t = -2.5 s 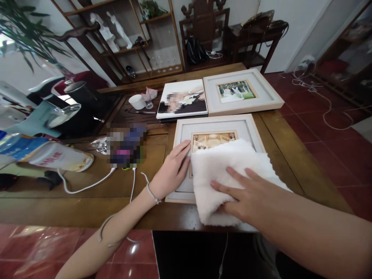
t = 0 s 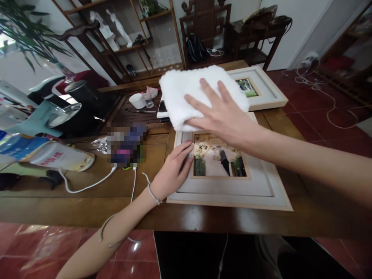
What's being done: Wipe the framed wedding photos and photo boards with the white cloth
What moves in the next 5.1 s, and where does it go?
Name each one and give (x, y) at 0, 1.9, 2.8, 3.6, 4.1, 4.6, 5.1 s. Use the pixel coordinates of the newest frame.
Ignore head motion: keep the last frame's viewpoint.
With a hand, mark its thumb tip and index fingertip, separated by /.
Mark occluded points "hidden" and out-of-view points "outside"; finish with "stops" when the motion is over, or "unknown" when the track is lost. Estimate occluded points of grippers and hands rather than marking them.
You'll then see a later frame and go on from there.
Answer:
white cloth: (201, 96) (263, 162) hidden (257, 191) (242, 129) (245, 196) (239, 123)
left hand: (192, 159)/(197, 146) (186, 157)/(197, 145) (182, 159)/(197, 144) (182, 158)/(195, 144) (182, 159)/(196, 146) (184, 158)/(195, 144) (186, 158)/(197, 145)
right hand: (204, 123)/(183, 119) (266, 184)/(234, 176) unknown

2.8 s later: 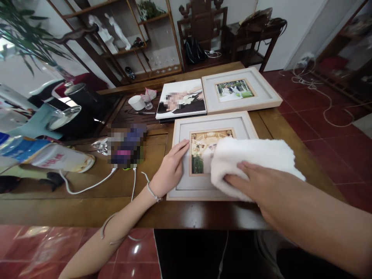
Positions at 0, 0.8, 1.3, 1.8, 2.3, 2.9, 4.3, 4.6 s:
white cloth: hidden (251, 187) (237, 129) (240, 193) (234, 123) (231, 187) hidden (199, 112)
left hand: (180, 159)/(194, 144) (180, 158)/(193, 144) (180, 158)/(193, 145) (181, 158)/(193, 144) (184, 157)/(194, 144) (184, 157)/(194, 144) (190, 157)/(196, 148) (189, 156)/(194, 147)

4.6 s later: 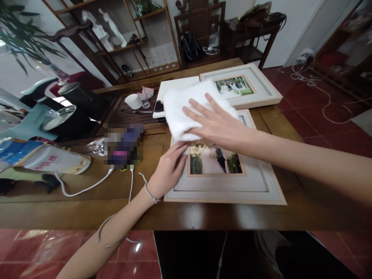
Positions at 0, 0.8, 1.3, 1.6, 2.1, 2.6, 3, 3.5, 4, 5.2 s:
white cloth: (196, 110) (237, 100) (237, 119) (242, 141) (243, 130) (242, 181) (230, 146) (231, 158) (224, 144) (244, 137)
left hand: (187, 155)/(192, 146) (186, 156)/(191, 144) (185, 156)/(191, 144) (185, 155)/(190, 143) (186, 156)/(192, 144) (186, 156)/(192, 144) (186, 156)/(192, 145) (186, 157)/(192, 144) (185, 157)/(191, 144) (182, 151)/(172, 132)
right hand: (202, 129)/(187, 128) (268, 117)/(244, 112) (236, 134)/(220, 131) (235, 162)/(219, 156) (246, 151)/(219, 140) (223, 204)/(215, 198) (227, 166)/(208, 160) (216, 184)/(206, 181) (225, 166)/(203, 161) (261, 158)/(229, 160)

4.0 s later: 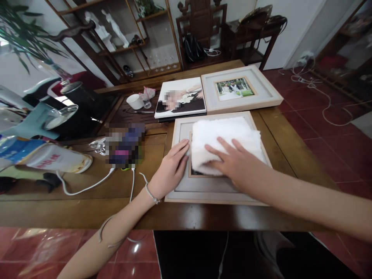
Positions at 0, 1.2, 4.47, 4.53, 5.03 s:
white cloth: (226, 145) (245, 138) (279, 155) (282, 155) outside
framed wedding photo with golden floral arch: (216, 153) (217, 154) (239, 81) stops
white photo board with couple portrait: (181, 97) (181, 97) hidden hidden (125, 161)
left hand: (187, 157)/(193, 144) (184, 151)/(174, 133) unknown
right hand: (226, 167)/(204, 161) (262, 159)/(231, 161) (283, 183)/(265, 180) (284, 179)/(263, 176) (362, 119)/outside

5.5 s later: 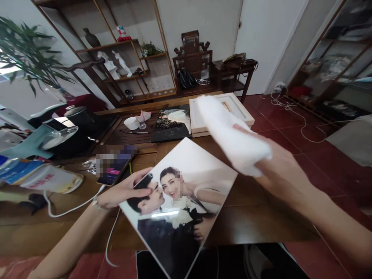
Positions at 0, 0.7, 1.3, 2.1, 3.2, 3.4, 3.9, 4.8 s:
white cloth: (232, 136) (229, 141) (217, 158) (209, 153) (222, 186) (217, 158) (217, 160) (215, 148)
white photo board with couple portrait: (179, 203) (198, 178) (191, 175) (192, 175) (194, 172) stops
left hand: (152, 191)/(158, 171) (185, 167)/(183, 152) (178, 164)/(177, 156) (183, 178)/(180, 158) (179, 173)/(177, 156) (179, 173)/(178, 156) (179, 171)/(178, 155) (178, 173)/(178, 158)
right hand: (243, 160)/(233, 155) (232, 163)/(226, 166) (212, 173)/(200, 172) (217, 169)/(201, 168) (242, 204)/(205, 198) (231, 174)/(204, 170) (222, 181)/(206, 179) (219, 163)/(205, 161)

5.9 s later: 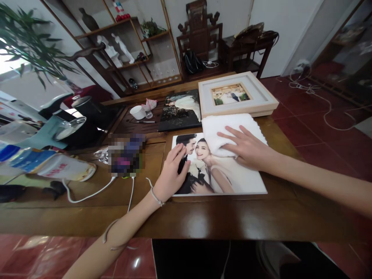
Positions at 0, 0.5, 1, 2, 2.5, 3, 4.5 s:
white cloth: (234, 136) (239, 173) (238, 138) (237, 153) (232, 148) (239, 170) (222, 157)
right hand: (239, 152)/(220, 149) (245, 201)/(229, 200) (241, 157)/(223, 152) (238, 177)/(222, 172) (237, 171)/(219, 166) (240, 197)/(228, 195) (224, 184)/(209, 178)

